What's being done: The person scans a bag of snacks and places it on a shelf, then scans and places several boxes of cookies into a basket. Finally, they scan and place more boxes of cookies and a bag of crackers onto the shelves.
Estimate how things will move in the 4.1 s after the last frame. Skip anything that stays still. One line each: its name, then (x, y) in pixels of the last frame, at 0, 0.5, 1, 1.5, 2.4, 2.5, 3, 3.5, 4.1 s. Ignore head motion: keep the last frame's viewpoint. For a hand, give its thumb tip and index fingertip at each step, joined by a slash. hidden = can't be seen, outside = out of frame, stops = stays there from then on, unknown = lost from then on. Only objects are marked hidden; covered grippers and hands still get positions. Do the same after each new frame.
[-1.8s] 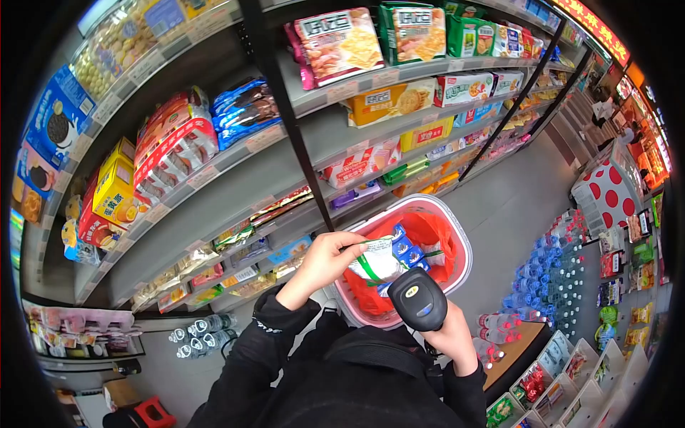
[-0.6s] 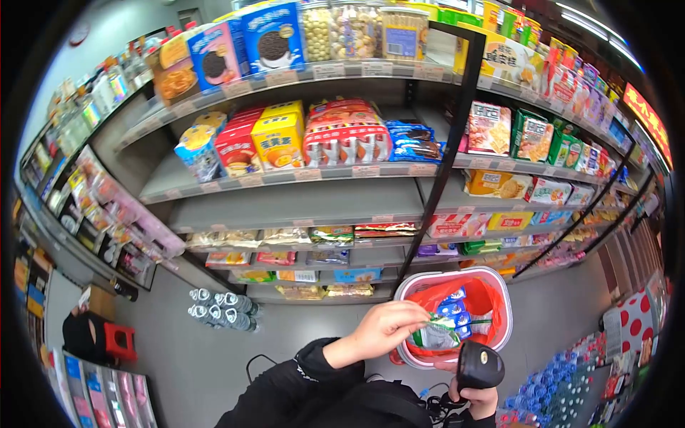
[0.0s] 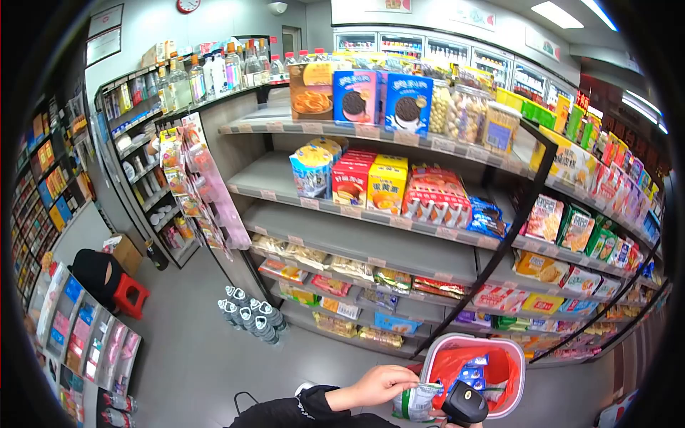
black handheld barcode scanner: (466, 404) (344, 341) (311, 304) (330, 253) (311, 268) (303, 275) (293, 336) (316, 363) (433, 417)
green snack bag: (417, 402) (300, 332) (233, 230) (259, 160) (279, 177) stops
left hand: (411, 385)/(417, 380) (291, 328)/(294, 325) (217, 218)/(219, 215) (249, 166)/(249, 158) (256, 212)/(262, 200) (263, 248)/(270, 236) (249, 340)/(260, 334) (264, 350)/(272, 341) (387, 371)/(396, 361)
right hand: (443, 427)/(442, 412) (325, 367)/(330, 351) (293, 321)/(300, 310) (318, 268)/(322, 255) (302, 283)/(311, 269) (295, 290)/(303, 276) (282, 355)/(294, 345) (303, 381)/(317, 374) outside/(430, 425)

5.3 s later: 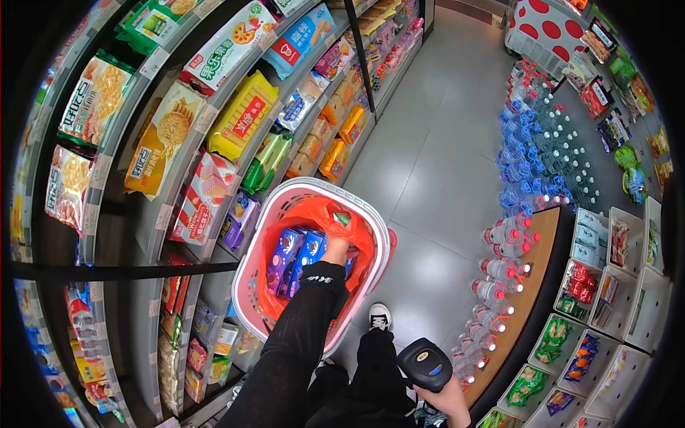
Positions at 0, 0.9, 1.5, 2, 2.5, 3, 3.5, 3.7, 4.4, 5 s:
black handheld barcode scanner: (425, 365) (393, 364) (267, 379) (275, 391) (270, 403) (268, 391) (281, 396) (279, 398) (283, 403) outside
green snack bag: (341, 220) (286, 296) (231, 379) (211, 405) (207, 399) (213, 369) (191, 348) (188, 348) (193, 358) (209, 427)
left hand: (354, 224)/(348, 223) (269, 309)/(274, 295) (270, 414)/(250, 404) (254, 426)/(207, 396) outside/(241, 390) (242, 397)/(237, 350) (221, 356)/(208, 329) (216, 353)/(201, 331) (213, 367)/(202, 340) (199, 420)/(215, 408)
right hand: (414, 388)/(421, 373) (388, 391)/(392, 374) (279, 415)/(265, 385) (284, 425)/(263, 392) outside/(262, 408) (282, 418)/(261, 394) (307, 421)/(289, 396) (307, 424)/(290, 398) outside/(288, 408) outside

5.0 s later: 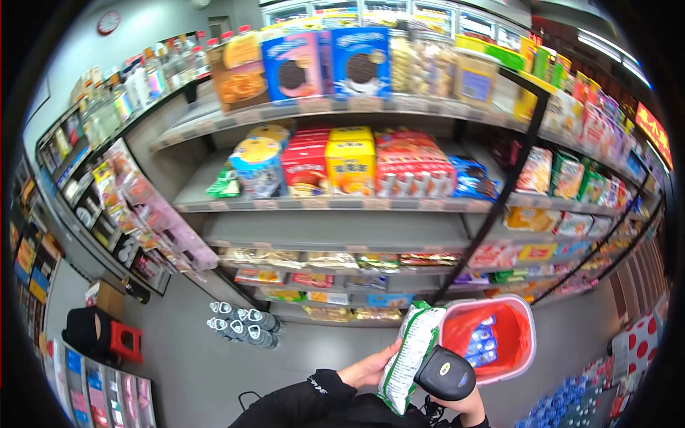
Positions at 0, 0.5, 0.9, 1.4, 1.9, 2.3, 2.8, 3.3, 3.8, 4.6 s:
black handheld barcode scanner: (445, 373) (283, 343) (234, 323) (199, 260) (217, 217) (223, 214) (227, 215) (231, 217) (233, 219) (245, 275)
green snack bag: (410, 355) (263, 328) (236, 302) (188, 241) (187, 182) (199, 180) (204, 176) (205, 172) (197, 183) (197, 183)
left hand: (397, 340)/(419, 348) (252, 315)/(276, 320) (223, 299)/(235, 296) (182, 248)/(193, 241) (178, 176)/(190, 176) (192, 164)/(195, 168) (205, 182)/(198, 170) (210, 177)/(209, 164) (225, 175)/(230, 158) (198, 230)/(197, 208)
right hand: (427, 403)/(435, 365) (280, 367)/(283, 336) (236, 348)/(233, 313) (204, 277)/(193, 248) (216, 229)/(210, 211) (221, 223)/(213, 213) unknown

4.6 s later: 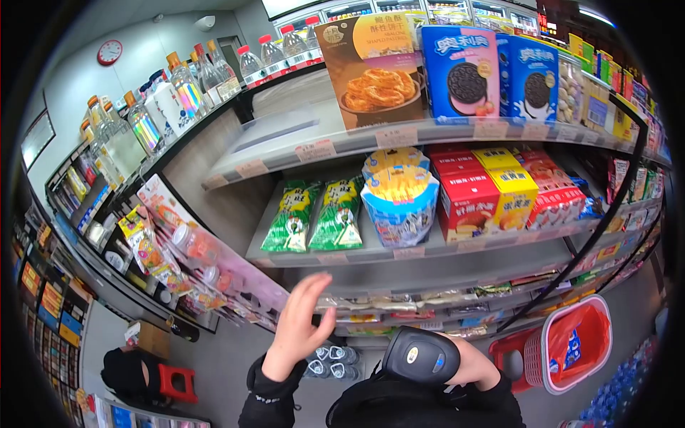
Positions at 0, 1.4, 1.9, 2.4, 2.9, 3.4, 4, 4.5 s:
black handheld barcode scanner: (422, 356) (456, 422) (578, 405) (600, 399) (605, 396) (614, 385) (610, 370) (615, 367)
left hand: (333, 309)/(328, 279) (365, 421)/(367, 416) (486, 410)/(487, 402) (526, 411)/(525, 404) (540, 400)/(539, 394) (551, 373)/(550, 368) (554, 346)/(555, 342) (587, 344)/(586, 341)
right hand: (426, 380)/(413, 342) outside/(461, 423) (571, 425)/(577, 409) (595, 414)/(598, 406) (600, 411)/(602, 404) (608, 399)/(611, 392) (606, 383)/(608, 377) (612, 378)/(614, 372)

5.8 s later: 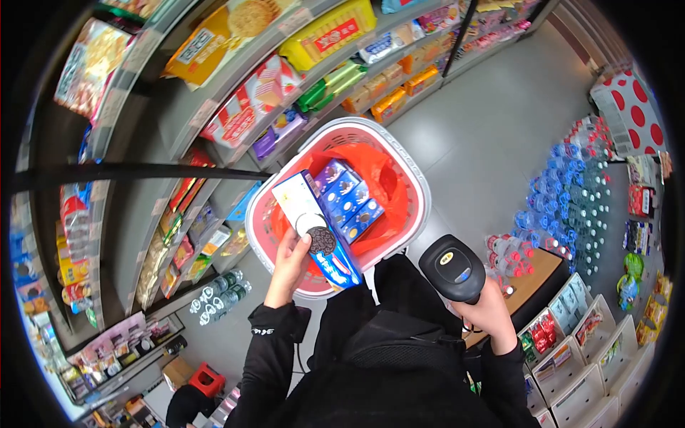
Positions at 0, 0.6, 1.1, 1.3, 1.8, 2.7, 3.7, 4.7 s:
black handheld barcode scanner: (452, 269) (382, 316) (230, 336) (215, 338) (237, 348) (301, 367) (169, 327) (123, 302)
blue and white Oreo box: (317, 231) (287, 275) (227, 319) (214, 321) (231, 324) (268, 368) (187, 326) (119, 289)
left hand: (309, 237)/(309, 218) (252, 262)/(293, 268) (196, 317)/(220, 304) (186, 320)/(208, 308) (208, 321)/(224, 321) (251, 380)/(268, 356) (173, 336)/(184, 325) (120, 300)/(111, 284)
right hand: (453, 302)/(456, 278) (382, 351)/(387, 325) (242, 361)/(233, 341) (226, 361)/(218, 342) (244, 372)/(241, 358) (304, 388)/(301, 363) (180, 349)/(171, 329) (132, 315)/(120, 300)

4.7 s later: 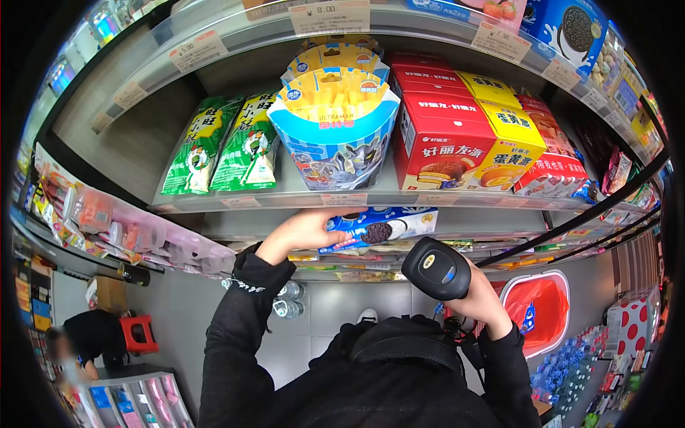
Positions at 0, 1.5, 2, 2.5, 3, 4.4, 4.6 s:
black handheld barcode scanner: (436, 269) (454, 308) (460, 315) (479, 320) (538, 368) (554, 361) (556, 359)
blue and white Oreo box: (379, 230) (341, 198) (340, 193) (331, 196) stops
left hand: (348, 240)/(361, 206) (315, 206)/(315, 184) (313, 207)/(313, 177) (297, 275)/(300, 267) (440, 355)/(440, 342) (474, 340)/(472, 331) (493, 332)/(492, 323)
right hand: (445, 300)/(436, 263) (451, 335)/(456, 300) (458, 342)/(460, 311) (477, 348)/(480, 320) (535, 389)/(541, 366) (549, 379)/(555, 364) (551, 377)/(556, 363)

